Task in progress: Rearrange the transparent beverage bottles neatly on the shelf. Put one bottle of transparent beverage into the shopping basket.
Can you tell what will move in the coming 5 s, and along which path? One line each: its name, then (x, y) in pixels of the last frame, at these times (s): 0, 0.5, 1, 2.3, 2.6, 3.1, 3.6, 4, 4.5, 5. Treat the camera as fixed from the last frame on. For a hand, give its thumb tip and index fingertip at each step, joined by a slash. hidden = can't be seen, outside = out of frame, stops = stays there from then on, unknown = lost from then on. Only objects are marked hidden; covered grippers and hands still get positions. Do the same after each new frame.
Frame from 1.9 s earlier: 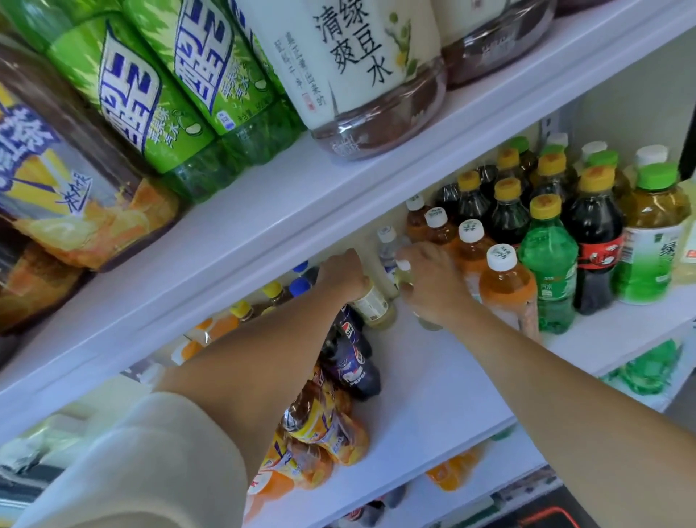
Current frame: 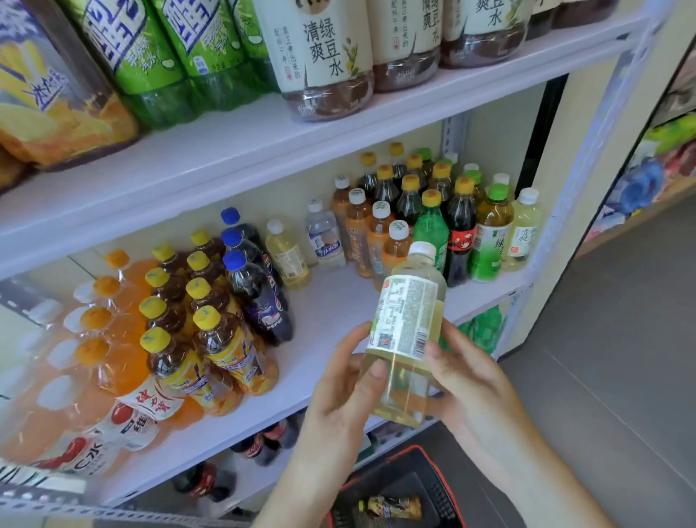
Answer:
pale green grape drink bottle: (405, 335) (412, 353) (405, 393) (364, 352) (367, 363) (379, 349) (324, 322) (303, 277) (298, 279) (293, 274)
left hand: (389, 365)/(387, 326) (450, 431)/(386, 328) (387, 343)/(395, 315) (297, 289)/(316, 287) (284, 302)/(299, 318) (329, 335)/(324, 312) (323, 292)/(314, 284) (302, 256)/(290, 249) (288, 246)/(278, 235) (324, 227)/(322, 206)

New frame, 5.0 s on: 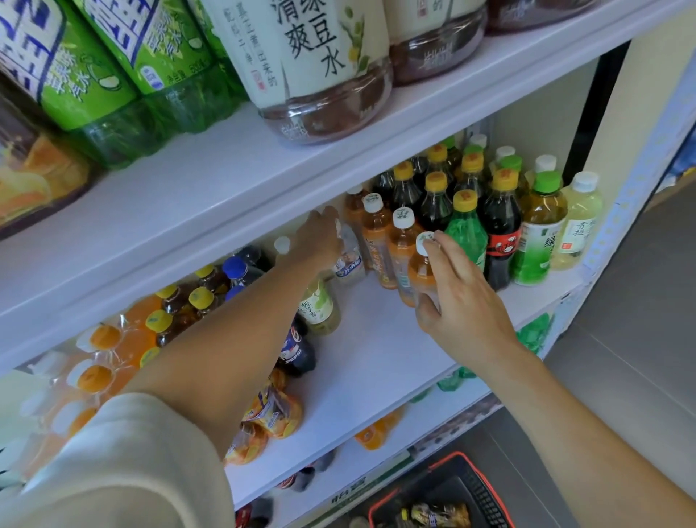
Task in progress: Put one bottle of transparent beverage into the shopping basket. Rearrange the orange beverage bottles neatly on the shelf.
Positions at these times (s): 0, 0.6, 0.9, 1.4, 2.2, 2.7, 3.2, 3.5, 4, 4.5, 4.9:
clear bottle with blue label: (346, 253) (398, 365) (439, 437) (468, 489) outside outside outside outside outside stops
left hand: (338, 240)/(333, 217) (317, 318)/(312, 322) (285, 402)/(312, 380) (323, 443)/(344, 450) outside outside outside outside outside outside (410, 396)/(427, 369)
right hand: (422, 296)/(427, 239) (463, 357)/(417, 356) (557, 498)/(495, 394) outside/(568, 485) outside outside outside outside outside outside (499, 399)/(498, 365)

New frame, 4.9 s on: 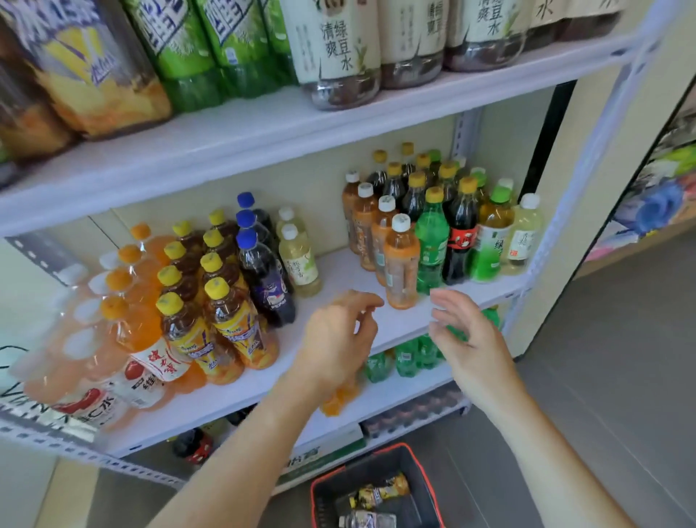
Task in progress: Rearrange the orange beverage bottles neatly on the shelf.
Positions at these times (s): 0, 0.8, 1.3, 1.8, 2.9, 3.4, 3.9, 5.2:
orange tea bottle with white cap: (401, 262) (399, 290) (374, 289) (371, 298) (371, 305) (356, 305) (343, 306) (382, 303)
left hand: (365, 314)/(381, 299) (413, 269)/(396, 263) (286, 225)/(308, 239) (294, 245)/(301, 252) (373, 243)/(362, 263) unknown
right hand: (427, 321)/(428, 292) (406, 304)/(406, 260) (436, 300)/(421, 278) (433, 307)/(431, 266) (397, 319)/(392, 277) unknown

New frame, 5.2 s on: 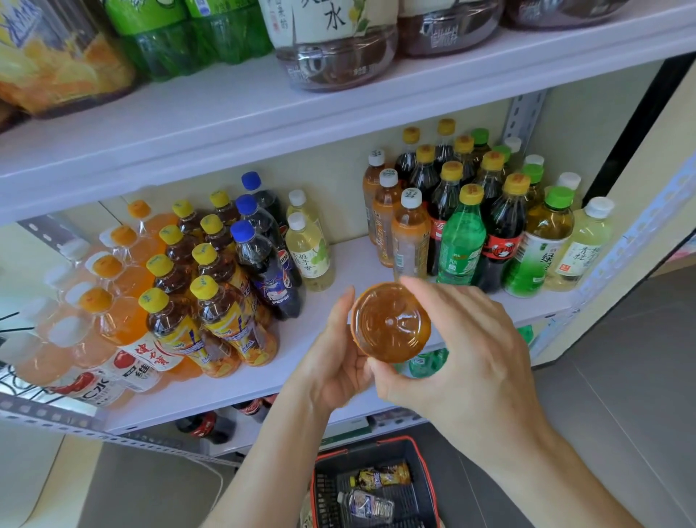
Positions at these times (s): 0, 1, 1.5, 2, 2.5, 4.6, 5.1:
orange tea bottle with white cap: (389, 322) (391, 313) (410, 294) (349, 226) (347, 215) (340, 202) (340, 202)
orange tea bottle with white cap: (410, 236) (410, 236) (410, 236) (410, 236) (410, 236) (421, 335) (413, 329)
left hand: (359, 297)/(391, 331) (347, 228)/(356, 252) (385, 233)/(372, 237) (341, 206)/(332, 197) (338, 181)/(334, 166) (412, 289)/(395, 279) (395, 283)/(406, 298)
right hand: (380, 350)/(405, 280) (407, 352)/(401, 323) (412, 341)/(442, 300) (403, 316)/(407, 280) (407, 285)/(412, 252) (441, 405)/(427, 290) (423, 404)/(433, 295)

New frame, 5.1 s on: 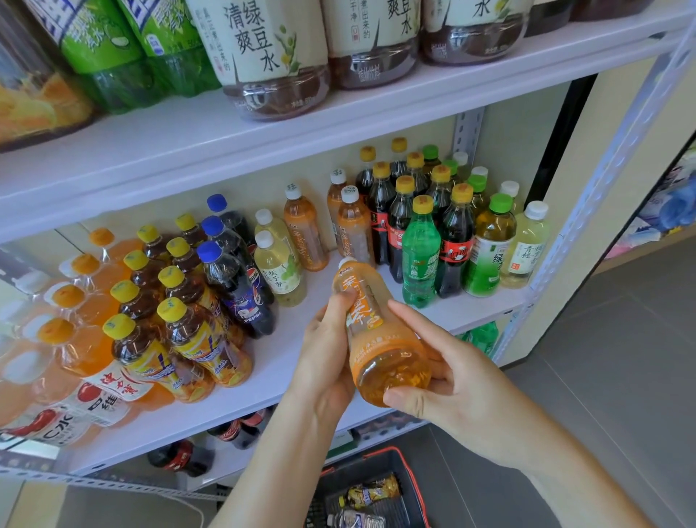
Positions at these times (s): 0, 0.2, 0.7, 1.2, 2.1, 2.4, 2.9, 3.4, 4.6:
orange tea bottle with white cap: (376, 331) (369, 331) (365, 330) (362, 329) (380, 309) (377, 308) (332, 270) (313, 253) (297, 241)
orange tea bottle with white cap: (356, 225) (356, 225) (356, 225) (356, 225) (356, 225) (356, 225) (356, 225) (356, 225) (333, 294)
left hand: (356, 290)/(369, 303) (369, 276)/(373, 290) (345, 276)/(375, 289) (338, 273)/(331, 263) (325, 227)/(335, 242) (324, 237)/(315, 261) (320, 253)/(322, 241) (302, 225)/(306, 218) (287, 248)/(285, 256)
right hand: (381, 396)/(386, 296) (399, 414)/(364, 339) (383, 400)/(369, 337) (371, 407)/(389, 327) (390, 372)/(412, 314) (389, 369)/(409, 312) (395, 329)/(400, 291) (411, 246)/(422, 195) (408, 302)/(399, 306)

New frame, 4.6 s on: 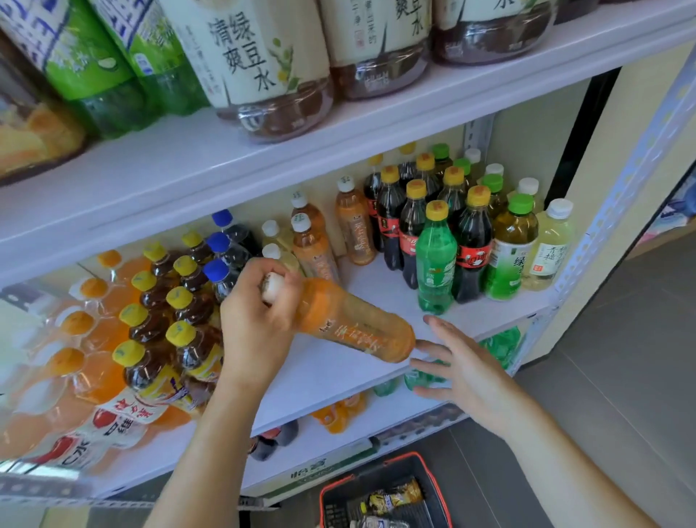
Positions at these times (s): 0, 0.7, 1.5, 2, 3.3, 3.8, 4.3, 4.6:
orange tea bottle with white cap: (346, 319) (317, 379) (327, 368) (307, 371) (320, 368) (357, 374) (376, 353) (377, 343)
left hand: (295, 269)/(293, 279) (225, 349)/(239, 338) (332, 349)/(327, 334) (334, 362)/(333, 337) (282, 310)/(304, 303) (296, 298)/(320, 308) (312, 320)/(324, 337) (323, 319)/(297, 293)
right hand: (426, 318)/(415, 319) (396, 400)/(397, 329) (381, 440)/(404, 351) (371, 422)/(386, 378) (398, 414)/(366, 396) (360, 452)/(396, 355) (408, 392)/(433, 312) (431, 387)/(451, 331)

